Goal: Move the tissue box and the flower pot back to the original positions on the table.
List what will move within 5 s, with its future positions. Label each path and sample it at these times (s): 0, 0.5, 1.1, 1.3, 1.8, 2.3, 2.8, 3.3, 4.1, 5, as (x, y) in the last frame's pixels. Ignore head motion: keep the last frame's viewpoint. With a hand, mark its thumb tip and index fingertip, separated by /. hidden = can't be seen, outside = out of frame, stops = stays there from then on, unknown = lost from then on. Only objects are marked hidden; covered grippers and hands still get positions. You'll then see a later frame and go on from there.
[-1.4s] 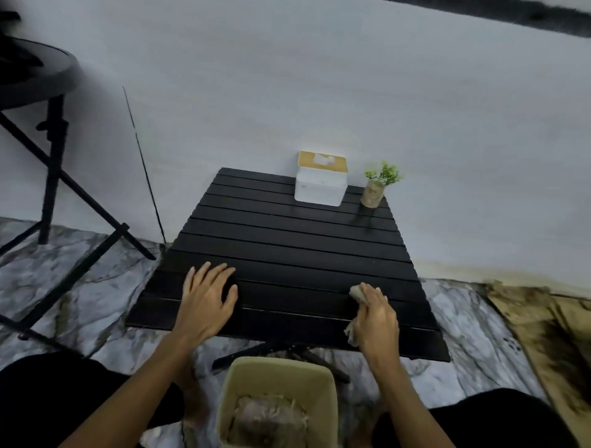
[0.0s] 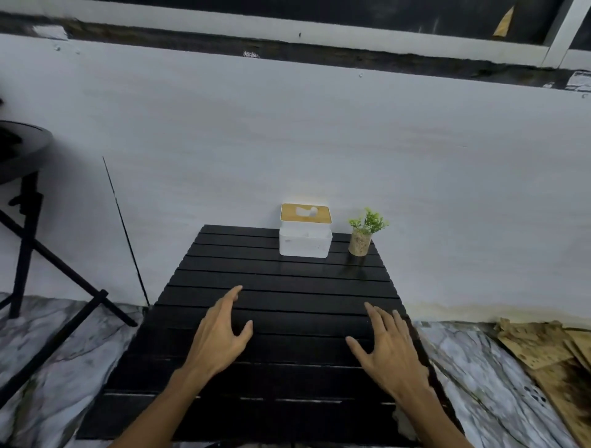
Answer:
white tissue box with wooden lid: (306, 230) (306, 230) (304, 227) (301, 226) (267, 210) (250, 217) (261, 225) stops
left hand: (253, 323)/(239, 286) (287, 258)/(275, 220) (292, 248)/(287, 217) (288, 249)/(285, 217) (253, 239)/(247, 202) (236, 242)/(232, 208) (246, 246)/(244, 217) (246, 247)/(242, 216) (253, 259)/(246, 248) (286, 274)/(285, 269)
right hand: (349, 341)/(368, 308) (313, 266)/(336, 225) (311, 256)/(321, 222) (309, 255)/(318, 222) (273, 241)/(287, 206) (257, 246)/(268, 215) (268, 250)/(277, 222) (267, 250)/(276, 221) (302, 245)/(316, 232) (347, 246)/(367, 243)

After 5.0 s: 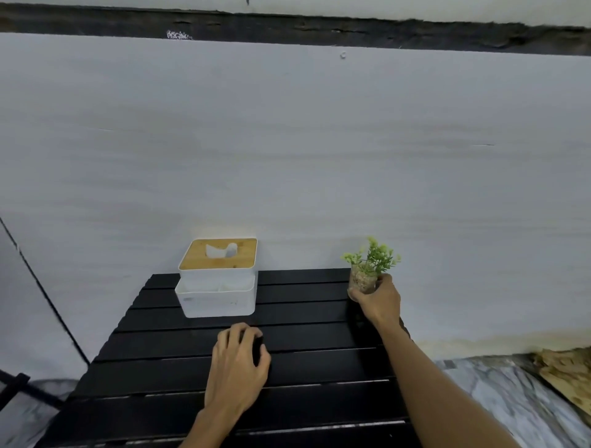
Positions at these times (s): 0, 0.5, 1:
small potted green plant: (366, 274) (319, 269) (315, 272)
right hand: (347, 293)/(373, 283) (305, 288)/(326, 276) (299, 292)/(327, 278)

